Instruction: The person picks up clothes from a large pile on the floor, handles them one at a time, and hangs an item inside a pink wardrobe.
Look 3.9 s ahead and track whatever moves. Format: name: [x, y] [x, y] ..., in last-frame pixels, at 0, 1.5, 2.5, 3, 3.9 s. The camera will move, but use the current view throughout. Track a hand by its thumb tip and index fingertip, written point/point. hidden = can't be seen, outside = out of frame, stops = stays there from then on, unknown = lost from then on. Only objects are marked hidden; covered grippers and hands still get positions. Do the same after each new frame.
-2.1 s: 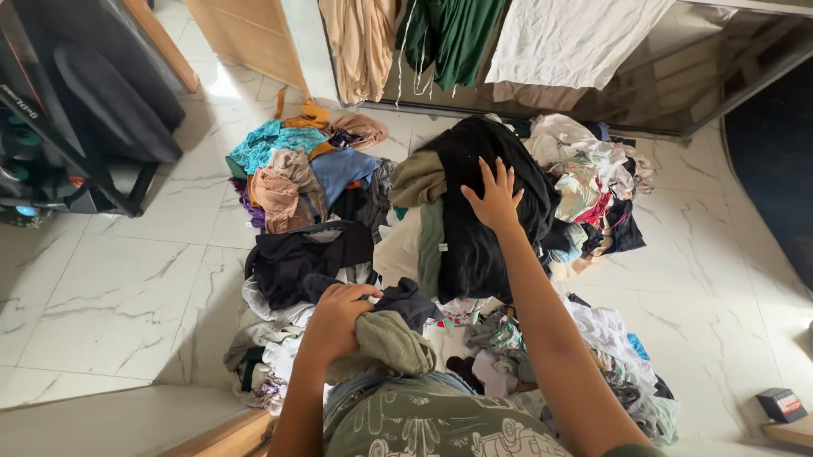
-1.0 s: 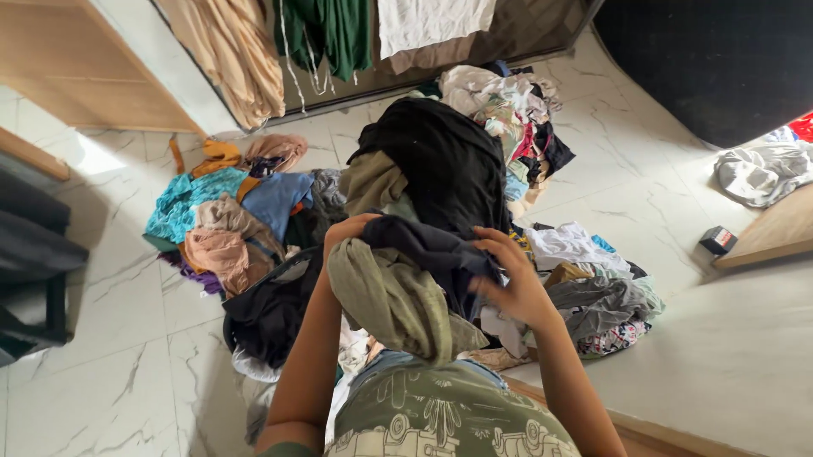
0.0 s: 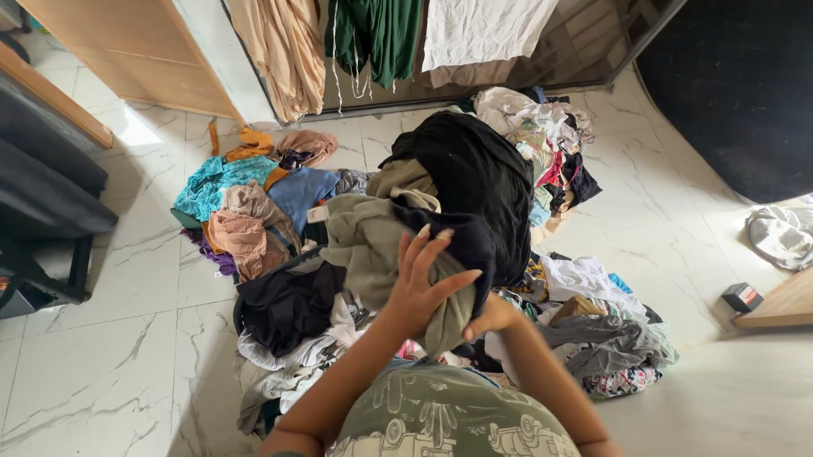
navy garment: [467, 244] [611, 357] stops
olive green garment: [381, 248] [434, 288] [503, 281] [499, 172] [488, 168]
left hand: [450, 287]/[465, 273] [430, 256]/[422, 237] [415, 268]/[417, 269] [467, 120]/[446, 94] [573, 279]/[582, 242]
right hand: [467, 336]/[438, 281] [510, 335]/[513, 291] [626, 273]/[607, 275] [546, 227]/[538, 216] [514, 375]/[512, 368]

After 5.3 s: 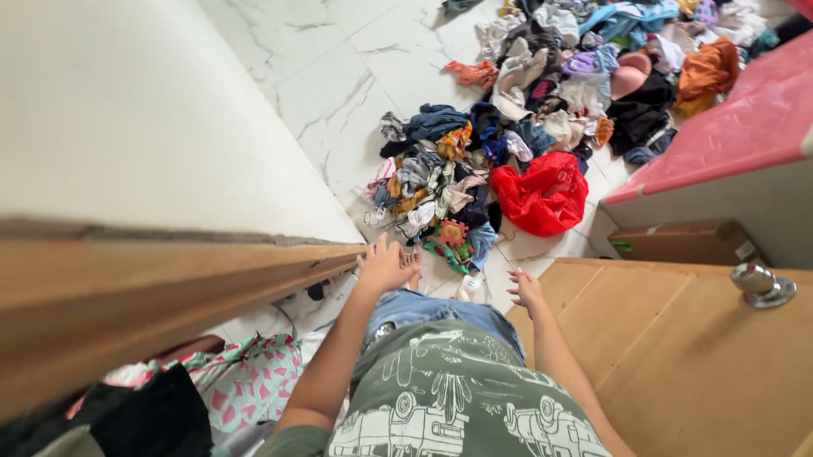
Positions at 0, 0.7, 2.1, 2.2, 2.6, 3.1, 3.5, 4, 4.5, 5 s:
cream printed cloth: hidden hidden hidden hidden hidden [437, 174] [486, 163] [460, 217] [327, 448] outside
mustard garment: [406, 203] [406, 203] [406, 203] [406, 203] [435, 194] [438, 187] [442, 178] [414, 141] [451, 161] [482, 131]
grey-blue garment: hidden hidden [422, 171] [422, 171] [439, 167] [438, 152] [448, 136] [467, 105] [487, 114] [510, 124]
pale green garment: hidden hidden [440, 181] [440, 181] [451, 169] [472, 148] [512, 193] [495, 204] [476, 259] [516, 217]
beige garment: hidden hidden hidden hidden hidden [474, 177] [508, 134] [515, 96] [548, 149] [566, 119]
left hand: [418, 268]/[401, 254] [424, 228]/[423, 228] [419, 231]/[412, 227] [420, 231]/[414, 228] [431, 240]/[424, 237] [432, 252]/[426, 244] [486, 200]/[467, 188] [457, 240]/[428, 222] [220, 393]/[226, 361] outside
right hand: [515, 262]/[505, 265] [530, 266]/[516, 271] [409, 219]/[393, 214] [412, 214]/[395, 210] [448, 208]/[442, 209] [486, 177]/[481, 160] [519, 130]/[503, 123] [504, 137]/[484, 123] [516, 188]/[496, 165] [524, 169]/[497, 146]

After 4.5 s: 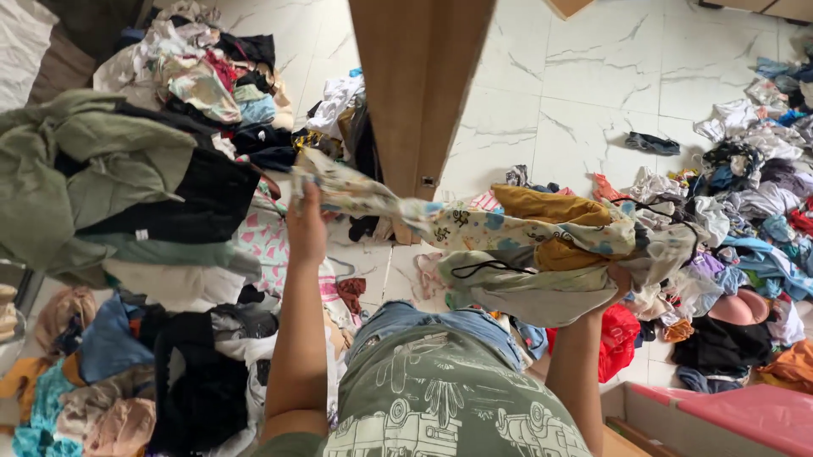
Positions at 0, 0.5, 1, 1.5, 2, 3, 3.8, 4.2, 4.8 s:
cream printed cloth: [426, 218] [217, 285] [282, 361] [244, 222] outside stops
mustard garment: [553, 222] [597, 221] [513, 231] [454, 244] [419, 230] [284, 98] [179, 68] [236, 112] [112, 78]
grey-blue garment: [627, 198] [641, 215] [538, 203] [460, 210] [429, 190] [454, 167] [422, 194] [403, 206] [392, 216]
pale green garment: [521, 289] [579, 287] [528, 290] [467, 294] [407, 275] [430, 244] [434, 252] [439, 256] [432, 259]
beige garment: [661, 248] [696, 236] [587, 201] [507, 198] [480, 193] [506, 171] [492, 170] [481, 175] [468, 178]
left hand: [308, 188]/[318, 181] [162, 301]/[172, 278] [275, 346]/[282, 354] [249, 150]/[262, 158] [342, 228]/[345, 190] [168, 31]/[181, 51] [154, 64]/[171, 36] [211, 73]/[225, 87] outside
right hand: [610, 255]/[606, 231] [629, 246]/[620, 218] [554, 234]/[537, 213] [490, 233]/[478, 212] [445, 227]/[442, 204] [469, 201]/[478, 176] [474, 200]/[468, 186] [465, 205]/[460, 189] [447, 209]/[439, 196]

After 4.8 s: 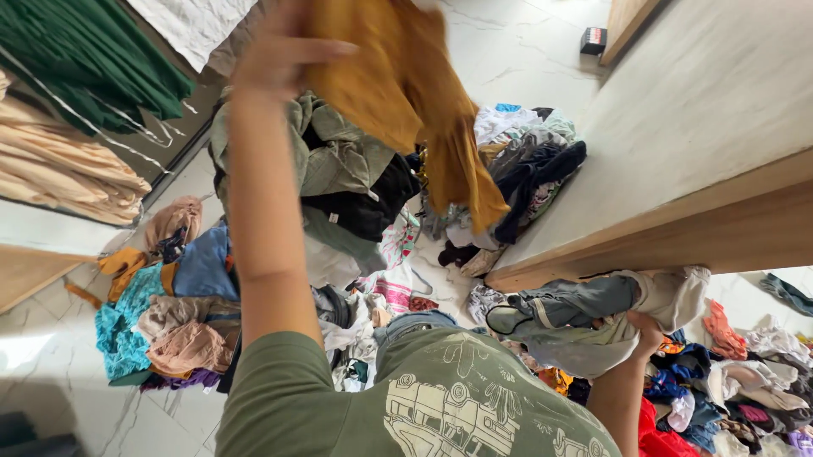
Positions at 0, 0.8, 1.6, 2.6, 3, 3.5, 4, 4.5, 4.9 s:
mustard garment: [400, 89] [272, 120] stops
grey-blue garment: [578, 302] [558, 286] [483, 181] [439, 214] stops
pale green garment: [578, 349] [558, 334] [564, 362] [544, 270] [497, 272] [468, 228] [424, 208] [496, 233] [506, 249]
beige garment: [673, 298] [654, 277] [660, 330] [673, 299] [762, 353] [738, 359] [726, 393] [654, 347] [594, 297]
left hand: [344, 55]/outside [514, 304]/[528, 290] [535, 125]/[518, 125] [500, 265]/[503, 268] [461, 278]/[465, 275] [456, 186]/[464, 194] [431, 171]/[441, 177] [492, 235]/[502, 212] [536, 329]/[552, 291]
right hand: [633, 316]/[624, 297] [617, 303]/[622, 268] [614, 349]/[618, 326] [642, 314]/[668, 284] outside [747, 377]/[769, 365] [751, 397]/[803, 401] [658, 351]/[689, 342] [584, 311]/[606, 286]

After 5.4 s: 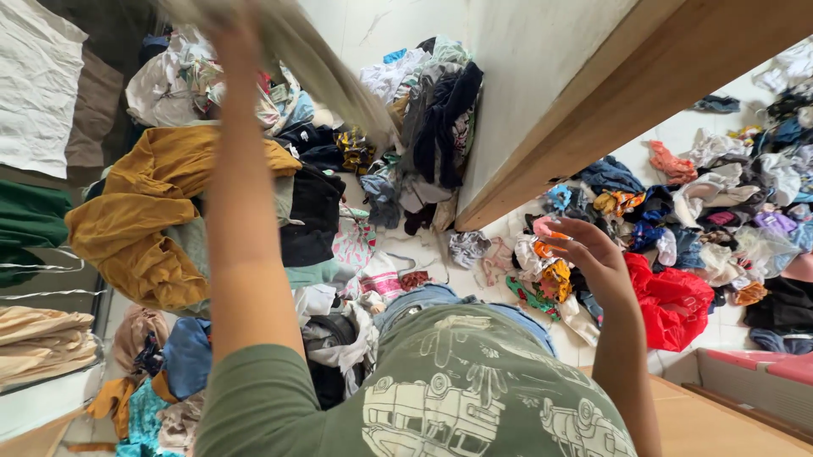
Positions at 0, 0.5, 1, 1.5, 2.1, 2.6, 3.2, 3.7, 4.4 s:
beige garment: [305, 57] [239, 6] hidden hidden hidden hidden hidden hidden hidden
yellow patterned garment: [555, 279] [555, 279] [555, 279] [555, 279] [555, 279] [547, 279] [526, 304] [521, 316] [567, 285]
white garment: [528, 258] [528, 258] [528, 258] [528, 258] [528, 258] [528, 258] [528, 258] [529, 262] [735, 339]
left hand: [333, 110]/[338, 117] [355, 130]/[356, 131] [518, 277]/[510, 268] [541, 291]/[537, 280] [540, 294]/[539, 277] [544, 294]/[543, 278] [530, 308]/[533, 306] [529, 311]/[521, 308] [574, 275]/[582, 267]
right hand: [570, 243]/[562, 222] [582, 274]/[578, 257] [728, 317]/[761, 311] [597, 333]/[592, 344] [558, 274]/[555, 271] [545, 282]/[539, 280] [537, 284]/[533, 290] [530, 276]/[528, 272] [713, 327]/[703, 316]

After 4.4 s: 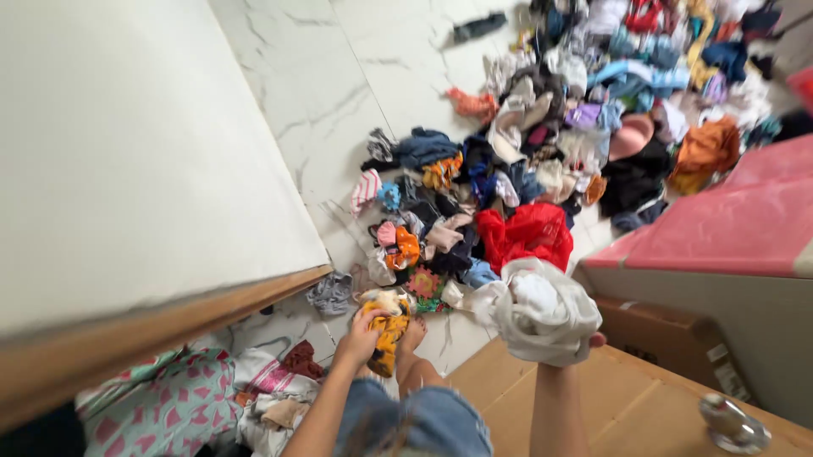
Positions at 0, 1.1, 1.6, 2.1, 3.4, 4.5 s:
yellow patterned garment: [385, 330] [69, 453] outside hidden hidden hidden
white garment: [544, 311] [251, 323] [155, 234] [155, 234] hidden hidden
left hand: [377, 326]/[384, 310] outside outside [156, 398]/[168, 360] [363, 63]/[359, 39] outside
right hand: [515, 316]/[508, 303] [175, 372]/[170, 345] [166, 429]/[130, 403] [342, 396]/[341, 369] [507, 105]/[511, 87] outside

